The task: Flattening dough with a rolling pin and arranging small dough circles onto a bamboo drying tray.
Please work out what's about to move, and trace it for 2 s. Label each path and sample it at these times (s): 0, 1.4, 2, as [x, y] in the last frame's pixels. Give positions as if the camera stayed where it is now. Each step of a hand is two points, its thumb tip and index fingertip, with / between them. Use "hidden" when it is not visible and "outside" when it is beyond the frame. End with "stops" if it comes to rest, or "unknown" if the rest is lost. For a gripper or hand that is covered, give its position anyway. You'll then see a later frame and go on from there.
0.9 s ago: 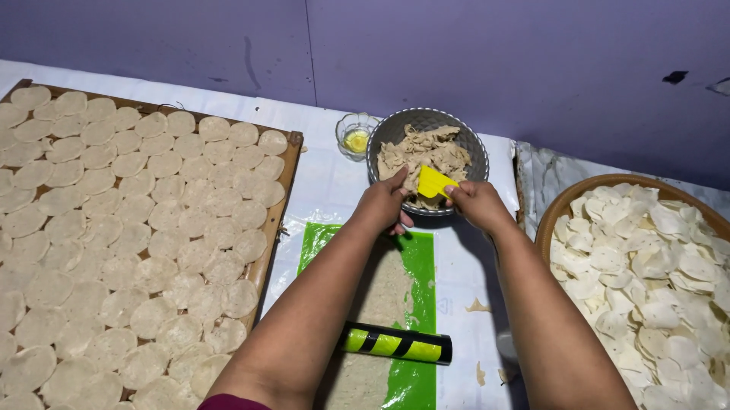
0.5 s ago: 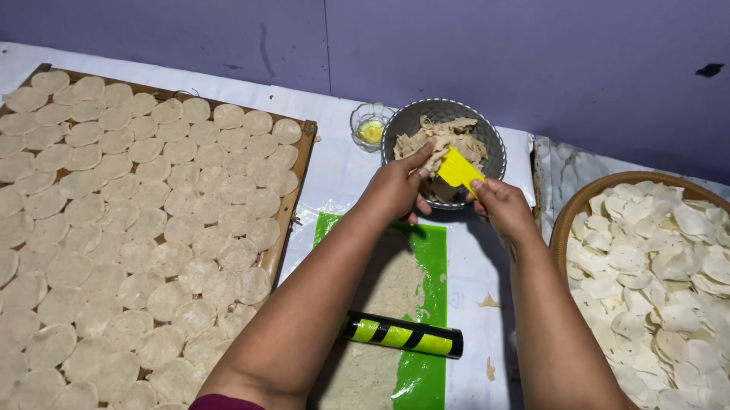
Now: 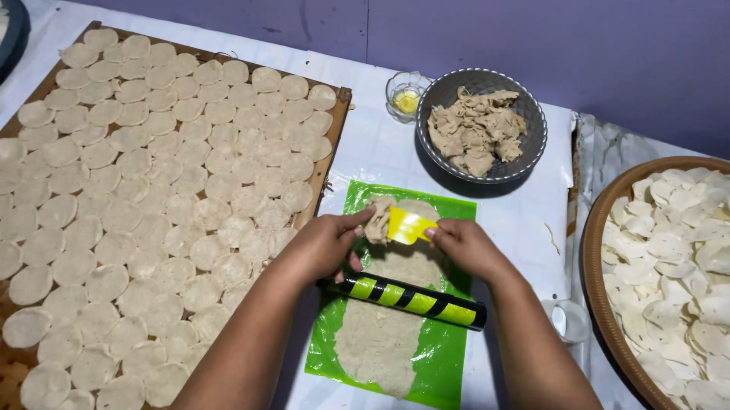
black and green striped rolling pin: [401, 297] [395, 303] [397, 252]
yellow plastic scraper: [409, 225] hidden [471, 388]
small lump of beige dough: [379, 219] [366, 296] [366, 296]
left hand: [357, 234]/[370, 216] [356, 305]/[363, 270] [350, 258]/[359, 225]
right hand: [431, 239]/[433, 252] [436, 324]/[439, 293] [415, 272]/[408, 234]

